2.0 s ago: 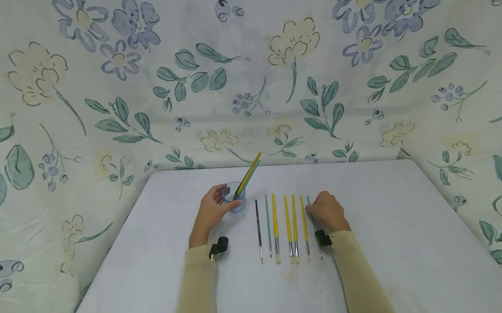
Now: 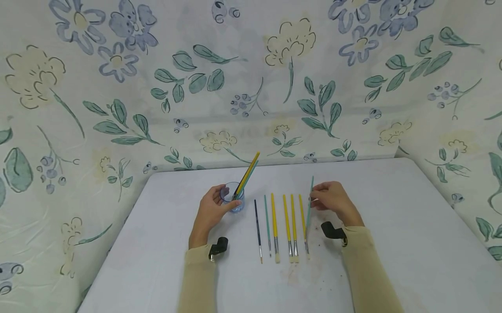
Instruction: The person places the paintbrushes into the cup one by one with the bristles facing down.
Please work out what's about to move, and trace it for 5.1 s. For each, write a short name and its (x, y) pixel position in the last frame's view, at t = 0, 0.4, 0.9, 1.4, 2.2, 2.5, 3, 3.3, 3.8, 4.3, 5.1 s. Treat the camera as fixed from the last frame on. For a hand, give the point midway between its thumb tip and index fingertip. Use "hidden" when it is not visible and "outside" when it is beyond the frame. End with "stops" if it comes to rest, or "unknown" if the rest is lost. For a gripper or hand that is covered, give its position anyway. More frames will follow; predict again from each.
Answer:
thin teal paintbrush: (309, 209) (303, 207) (295, 198) (281, 189) (264, 176) (258, 171) (252, 173) (248, 177) (246, 180) stops
right hand: (297, 191) (295, 188) (288, 182) (276, 174) (260, 164) (254, 160) (246, 164) (242, 166) (246, 164) (257, 166) (284, 183)

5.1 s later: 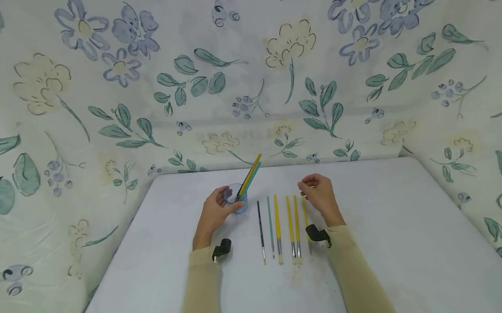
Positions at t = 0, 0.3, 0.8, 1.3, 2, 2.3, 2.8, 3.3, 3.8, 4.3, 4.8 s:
thin yellow paintbrush: (307, 227) (307, 227) (307, 227) (307, 227) (315, 226) (316, 224) (311, 218) (304, 215) (293, 209) (278, 197) (264, 189)
right hand: (287, 183) (290, 187) (293, 196) (293, 204) (296, 208) (297, 206) (295, 199) (291, 193) (284, 187) (272, 177) (259, 173)

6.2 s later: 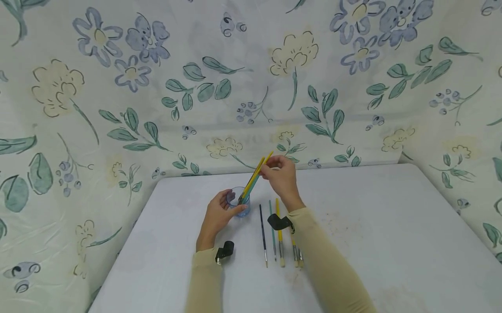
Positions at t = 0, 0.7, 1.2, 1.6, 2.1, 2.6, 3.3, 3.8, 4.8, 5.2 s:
right hand: (251, 164) (249, 169) (251, 169) (263, 170) (280, 184) (286, 194) (287, 210) (286, 214) stops

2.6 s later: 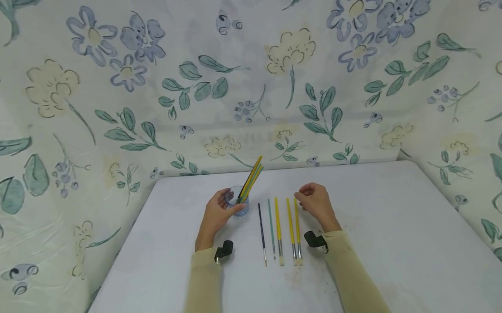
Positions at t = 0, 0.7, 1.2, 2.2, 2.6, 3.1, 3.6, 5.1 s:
yellow flat paintbrush: (298, 231) (298, 231) (298, 231) (306, 232) (306, 231) (304, 226) (298, 219) (273, 181)
right hand: (284, 192) (286, 209) (285, 213) (286, 213) (289, 212) (288, 208) (288, 200) (267, 169)

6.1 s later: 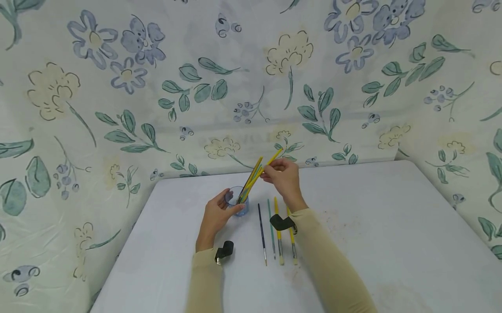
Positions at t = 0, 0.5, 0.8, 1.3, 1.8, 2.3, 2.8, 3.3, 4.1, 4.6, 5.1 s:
yellow flat paintbrush: (260, 173) (257, 176) (256, 177) (254, 180) (250, 185) stops
right hand: (253, 166) (249, 169) (247, 170) (246, 172) (247, 171) (260, 174) (275, 186) (279, 197) (277, 206) (277, 214) (278, 217)

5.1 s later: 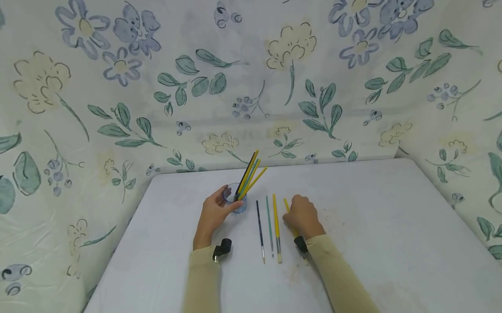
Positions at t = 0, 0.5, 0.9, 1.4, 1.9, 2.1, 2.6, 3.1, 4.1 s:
yellow flat paintbrush: (294, 230) (294, 227) (291, 219) (287, 210) (284, 203) (283, 200) (280, 187) (268, 174) (257, 171)
right hand: (276, 214) (278, 209) (279, 201) (279, 193) (278, 188) (278, 185) (276, 174) (263, 163) (251, 163)

